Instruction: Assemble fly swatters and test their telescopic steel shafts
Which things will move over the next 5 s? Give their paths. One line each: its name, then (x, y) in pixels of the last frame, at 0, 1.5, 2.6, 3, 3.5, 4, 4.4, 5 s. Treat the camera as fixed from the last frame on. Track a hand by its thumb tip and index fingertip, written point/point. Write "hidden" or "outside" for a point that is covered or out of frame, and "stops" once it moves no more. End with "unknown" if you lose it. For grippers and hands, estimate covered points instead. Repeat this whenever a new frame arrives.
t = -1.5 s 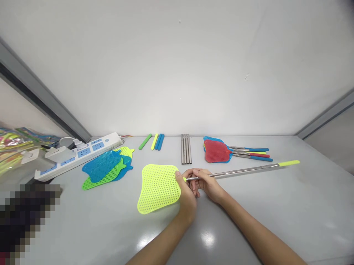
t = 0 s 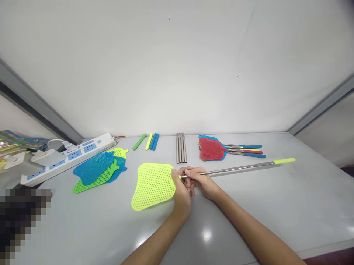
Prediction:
left hand: (176, 169)/(188, 187) (176, 167)/(191, 179) (175, 166)/(190, 167) (173, 168)/(191, 166) (175, 167)/(191, 164) (175, 167)/(193, 165) (176, 168)/(193, 166) (173, 169)/(188, 167)
right hand: (187, 172)/(186, 187) (189, 168)/(179, 173) (190, 165)/(178, 175) (187, 167)/(182, 184) stops

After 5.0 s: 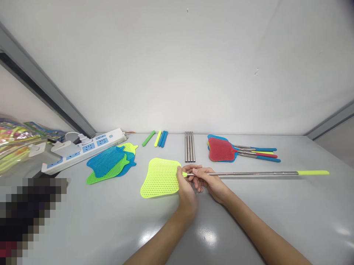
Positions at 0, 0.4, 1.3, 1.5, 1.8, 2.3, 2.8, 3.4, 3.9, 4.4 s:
neon yellow fly swatter with telescopic steel shaft: (230, 174) (227, 172) (204, 164) (205, 164) (206, 164) (207, 164) stops
left hand: (182, 167)/(197, 166) (180, 166)/(194, 166) (164, 164)/(174, 164) (165, 164)/(175, 164) (167, 164)/(174, 168) (169, 164)/(178, 165) stops
right hand: (195, 170)/(190, 181) (198, 166)/(193, 177) (227, 154)/(224, 160) (227, 156)/(224, 161) stops

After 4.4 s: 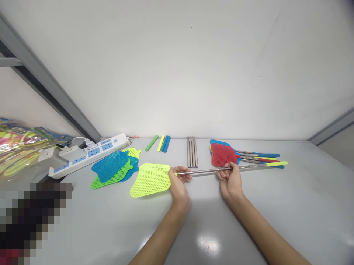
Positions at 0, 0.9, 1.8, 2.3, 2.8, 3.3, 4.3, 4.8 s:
right hand: (232, 162)/(228, 168) (231, 163)/(228, 168) (231, 163)/(228, 168) (232, 163)/(228, 168) (231, 162)/(228, 168) (231, 163)/(228, 168) (246, 164)/(235, 171) (235, 164)/(228, 170)

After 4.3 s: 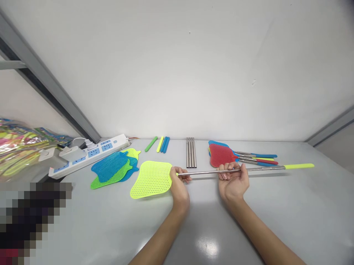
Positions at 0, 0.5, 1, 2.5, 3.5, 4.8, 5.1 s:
neon yellow fly swatter with telescopic steel shaft: (217, 172) (213, 172) (213, 172) (220, 179) (222, 173) (209, 174) (207, 176)
left hand: (175, 168)/(181, 174) (176, 168)/(182, 175) (176, 169)/(182, 175) (180, 174)/(191, 179) (176, 169)/(187, 172) (181, 167)/(190, 171) (180, 166)/(190, 170)
right hand: (243, 164)/(233, 171) (233, 164)/(227, 170) (232, 164)/(226, 170) (228, 172)/(223, 183) (224, 165)/(218, 176) (209, 169)/(208, 180) (206, 174)/(206, 180)

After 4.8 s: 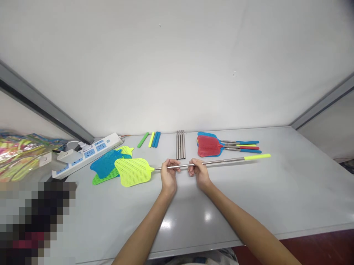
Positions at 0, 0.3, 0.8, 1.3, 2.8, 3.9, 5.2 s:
left hand: (169, 161)/(176, 164) (167, 161)/(176, 164) (168, 161)/(176, 164) (147, 163)/(163, 158) (149, 169)/(162, 171) (153, 165)/(165, 167) (156, 161)/(163, 165)
right hand: (194, 161)/(192, 171) (191, 165)/(191, 170) (193, 157)/(188, 168) (191, 159)/(189, 169) (185, 169)/(191, 184) (185, 165)/(186, 181) (184, 165)/(185, 180)

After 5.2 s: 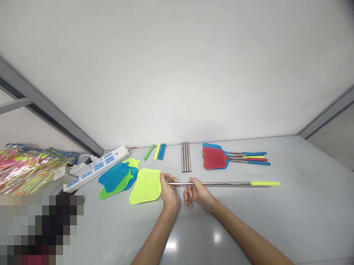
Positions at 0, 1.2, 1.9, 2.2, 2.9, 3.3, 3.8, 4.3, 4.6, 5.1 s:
neon yellow fly swatter with telescopic steel shaft: (205, 183) (203, 184) (208, 182) (211, 182) (214, 182) (214, 181) (214, 181) (212, 179) (210, 178) (209, 177)
left hand: (163, 174)/(170, 179) (156, 181)/(167, 180) (161, 174)/(170, 174) (164, 172)/(171, 173) (165, 174)/(171, 171) (165, 176)/(171, 169) (166, 180)/(170, 169) stops
right hand: (190, 178)/(193, 195) (190, 176)/(187, 195) (192, 174)/(189, 190) (192, 173)/(190, 189) (195, 172)/(193, 187) (196, 172)/(194, 186) (196, 172)/(196, 186) (197, 172)/(197, 185) stops

